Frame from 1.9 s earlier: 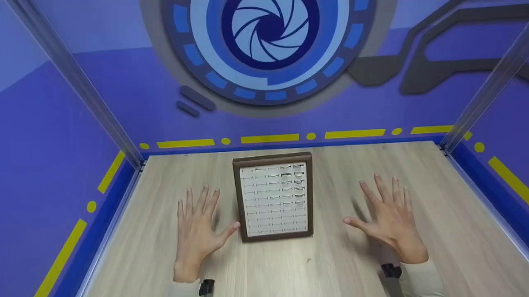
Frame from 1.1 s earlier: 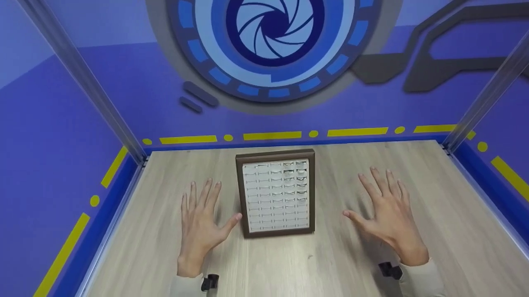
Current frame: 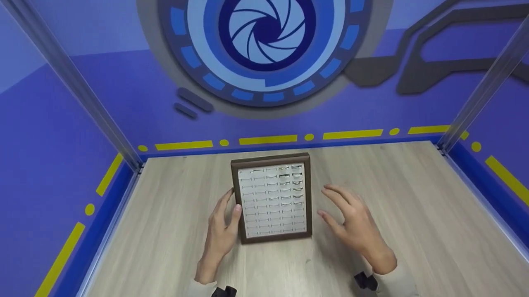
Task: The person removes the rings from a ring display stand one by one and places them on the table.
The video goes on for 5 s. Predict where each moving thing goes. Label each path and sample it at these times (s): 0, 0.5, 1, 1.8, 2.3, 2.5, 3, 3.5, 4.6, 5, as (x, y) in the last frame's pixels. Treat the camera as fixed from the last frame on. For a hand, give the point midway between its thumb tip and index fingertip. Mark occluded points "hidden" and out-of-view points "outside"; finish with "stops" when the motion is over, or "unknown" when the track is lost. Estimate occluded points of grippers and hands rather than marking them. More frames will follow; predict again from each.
silver ring: (298, 204) (298, 204) (298, 204) (298, 204) (299, 204) (299, 204) (304, 206) (317, 212) (327, 226) hidden
right hand: (323, 203) (305, 207) (301, 207) (301, 207) (304, 210) (304, 209) (309, 210) (320, 216) (331, 230) (333, 234)

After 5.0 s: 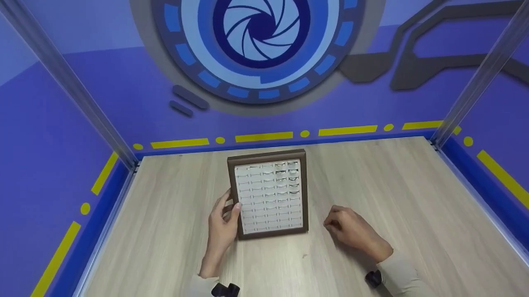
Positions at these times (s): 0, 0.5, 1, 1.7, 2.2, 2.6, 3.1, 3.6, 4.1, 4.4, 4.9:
dark metal ring: (294, 192) (294, 192) (294, 192) (294, 192) (293, 192) (293, 192) (293, 192) (293, 193) (296, 195) (300, 198) (311, 202)
right hand: (329, 229) (324, 221) (311, 207) (300, 199) (295, 196) (296, 196) (297, 196) (298, 198) (301, 200) (305, 202) (315, 209)

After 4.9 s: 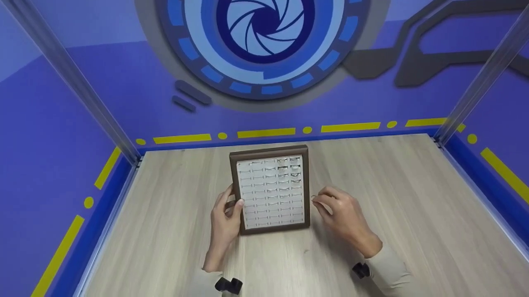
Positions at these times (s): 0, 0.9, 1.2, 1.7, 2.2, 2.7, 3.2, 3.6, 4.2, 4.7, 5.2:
dark metal ring: (313, 198) (334, 215) (336, 219) stops
right hand: (317, 205) (338, 219) (340, 222) (341, 225) (340, 224) (340, 224) (338, 219) (332, 212) (312, 195) (303, 187) (298, 185)

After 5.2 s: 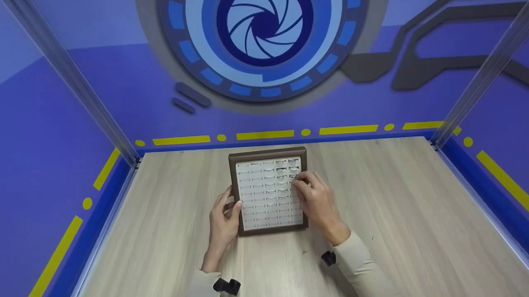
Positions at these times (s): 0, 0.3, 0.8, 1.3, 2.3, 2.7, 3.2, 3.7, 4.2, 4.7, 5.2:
thin metal ring: (293, 181) (293, 181) (294, 181) (294, 183) (304, 191) (315, 199) (327, 203) (336, 207) (344, 214) (345, 219) (344, 220)
right hand: (296, 187) (297, 187) (297, 187) (297, 189) (307, 198) (319, 204) (331, 209) (341, 215) (348, 221) (350, 224) (348, 226)

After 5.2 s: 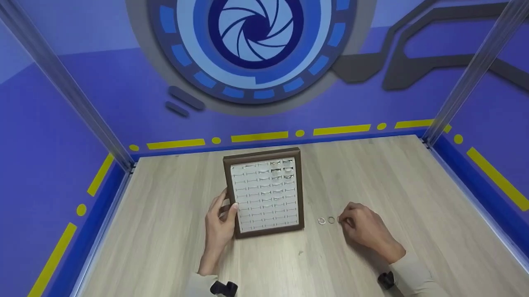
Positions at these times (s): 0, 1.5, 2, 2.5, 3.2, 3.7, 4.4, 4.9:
right hand: (343, 225) (341, 222) (327, 208) (309, 197) (294, 185) stops

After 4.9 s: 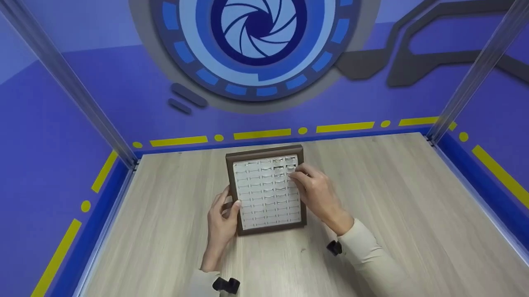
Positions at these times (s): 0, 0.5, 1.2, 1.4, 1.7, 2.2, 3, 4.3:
ornate silver ring: (290, 174) (290, 175) (299, 178) (304, 180) (311, 188) (318, 200) (325, 217) (326, 229)
right hand: (294, 181) (295, 181) (304, 185) (308, 188) (314, 196) (322, 207) (329, 223) (330, 234)

